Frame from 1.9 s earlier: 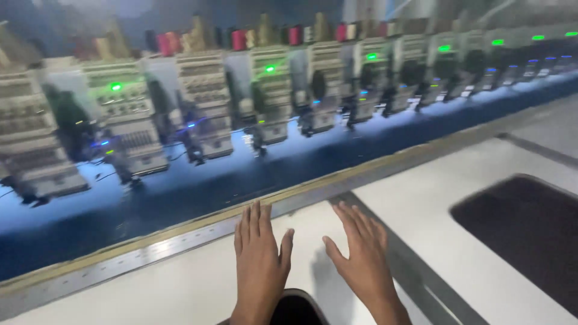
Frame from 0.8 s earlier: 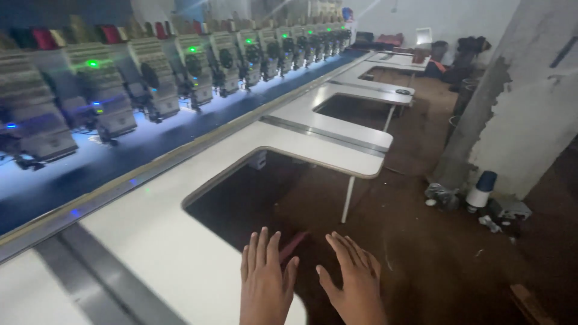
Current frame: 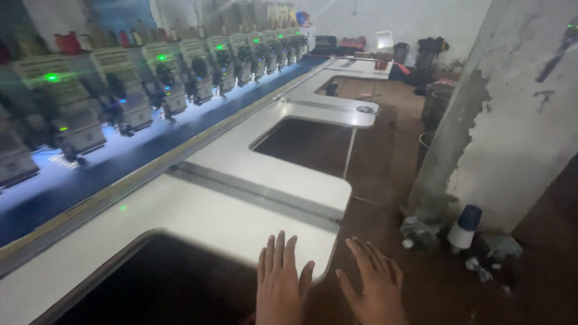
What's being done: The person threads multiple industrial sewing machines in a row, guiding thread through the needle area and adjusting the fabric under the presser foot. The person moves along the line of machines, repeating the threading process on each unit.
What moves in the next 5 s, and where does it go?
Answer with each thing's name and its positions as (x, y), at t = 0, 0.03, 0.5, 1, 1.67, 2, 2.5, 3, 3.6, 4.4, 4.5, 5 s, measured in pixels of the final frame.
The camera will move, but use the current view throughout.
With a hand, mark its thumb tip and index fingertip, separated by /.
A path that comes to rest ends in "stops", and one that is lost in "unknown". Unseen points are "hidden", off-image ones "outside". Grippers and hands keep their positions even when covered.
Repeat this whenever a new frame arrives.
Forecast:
thin loose thread: hidden hidden hidden hidden hidden hidden hidden hidden (111, 131) (112, 129) (112, 129) (142, 128)
left hand: (311, 261)/(294, 238) (310, 279)/(292, 253) unknown
right hand: (339, 272)/(349, 241) (341, 290)/(350, 256) unknown

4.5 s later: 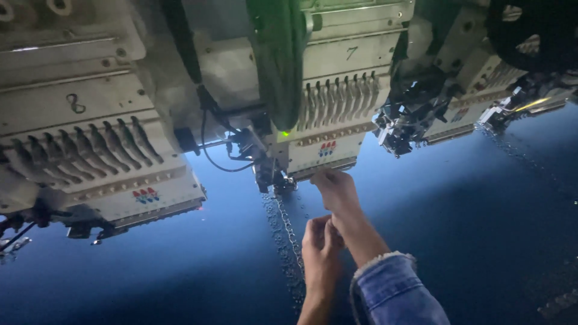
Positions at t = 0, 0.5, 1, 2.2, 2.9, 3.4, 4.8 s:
thin loose thread: (327, 217) (402, 258) (419, 275) (288, 234) (294, 236) (312, 224) (302, 243)
left hand: (331, 220)/(337, 222) (402, 261)/(404, 267) (419, 275)/(423, 283) (281, 235)/(293, 250) (292, 237)/(298, 241) (307, 224)/(320, 221) (294, 249)/(305, 262)
right hand: (314, 180)/(325, 189) (402, 195)/(426, 182) (444, 192)/(431, 192) (310, 191)/(308, 188) (306, 180)/(307, 183) (333, 279)/(331, 290) (312, 174)/(316, 179)

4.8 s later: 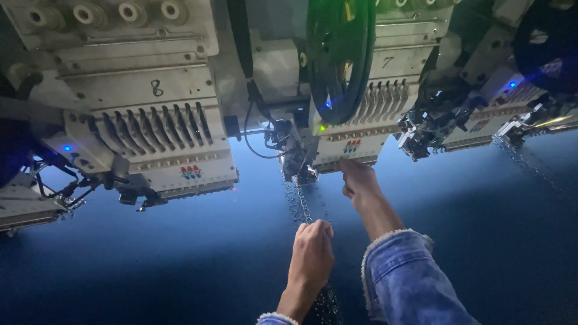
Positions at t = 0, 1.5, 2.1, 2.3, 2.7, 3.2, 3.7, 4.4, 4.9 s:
thin loose thread: (329, 224) (315, 236) hidden hidden hidden hidden hidden hidden hidden
left hand: (321, 228)/(330, 241) (308, 246)/(317, 254) outside outside outside outside unknown
right hand: (342, 166)/(346, 170) (325, 169)/(337, 164) (218, 315)/(220, 286) outside outside outside unknown

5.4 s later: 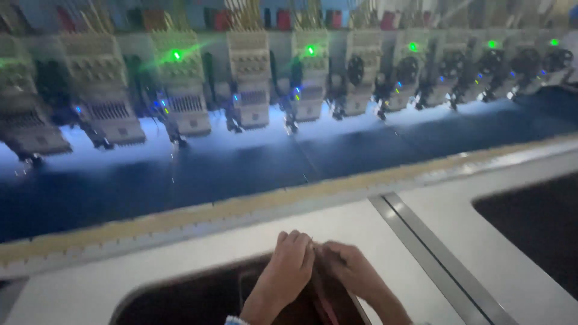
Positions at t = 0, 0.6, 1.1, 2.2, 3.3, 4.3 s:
thin loose thread: (314, 243) (340, 278) (374, 292) (384, 266) (347, 265) hidden
left hand: (309, 250)/(306, 262) (337, 253)/(339, 267) (372, 295)/(371, 303) (376, 254)/(385, 255) (348, 260)/(343, 268) (289, 239)/(286, 244)
right hand: (319, 249)/(327, 266) (352, 295)/(340, 302) (395, 306)/(388, 318) (396, 283)/(386, 287) (340, 277)/(336, 289) (305, 234)/(297, 233)

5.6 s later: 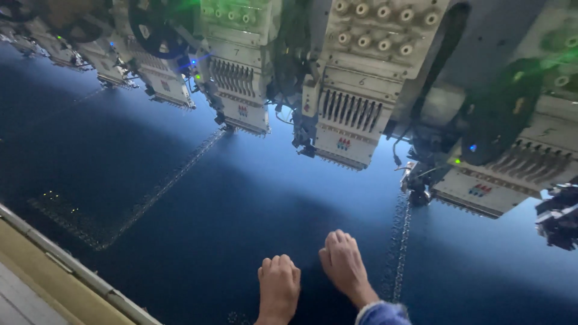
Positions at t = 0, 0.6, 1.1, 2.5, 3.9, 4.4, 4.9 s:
thin loose thread: hidden (324, 269) hidden hidden hidden hidden (451, 170)
left hand: (294, 260)/(295, 273) (323, 270)/(325, 268) (347, 258)/(353, 242) (363, 286)/(365, 292) (423, 227)/(424, 215) (442, 168)/(443, 167) (446, 168)/(447, 168)
right hand: (325, 248)/(329, 251) (327, 266)/(324, 274) (359, 251)/(339, 248) (401, 319)/(398, 290) (459, 219)/(461, 217) (465, 171)/(469, 176) (462, 172)/(470, 177)

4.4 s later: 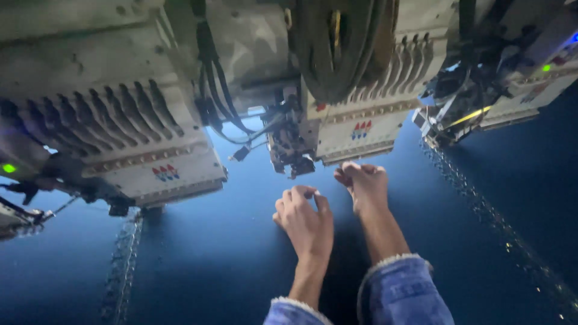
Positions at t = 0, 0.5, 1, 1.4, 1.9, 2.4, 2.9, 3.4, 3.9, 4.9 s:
thin loose thread: hidden (328, 186) (349, 206) (351, 207) (342, 206) (339, 214) hidden hidden hidden hidden
left hand: (314, 198)/(314, 195) (320, 196)/(321, 194) (348, 203)/(352, 207) (361, 218)/(361, 230) (335, 203)/(346, 213) (334, 206)/(339, 216) (365, 223)/(356, 226) (378, 225)/(370, 226) (385, 324)/(387, 297) (235, 270)/(230, 254)
right hand: (343, 166)/(353, 169) (342, 173)/(359, 175) (357, 251)/(372, 245) (359, 174)/(343, 182) (337, 153)/(350, 162) (398, 216)/(403, 196) (472, 197)/(505, 179) (475, 225)/(506, 197) outside/(415, 275) outside/(255, 286)

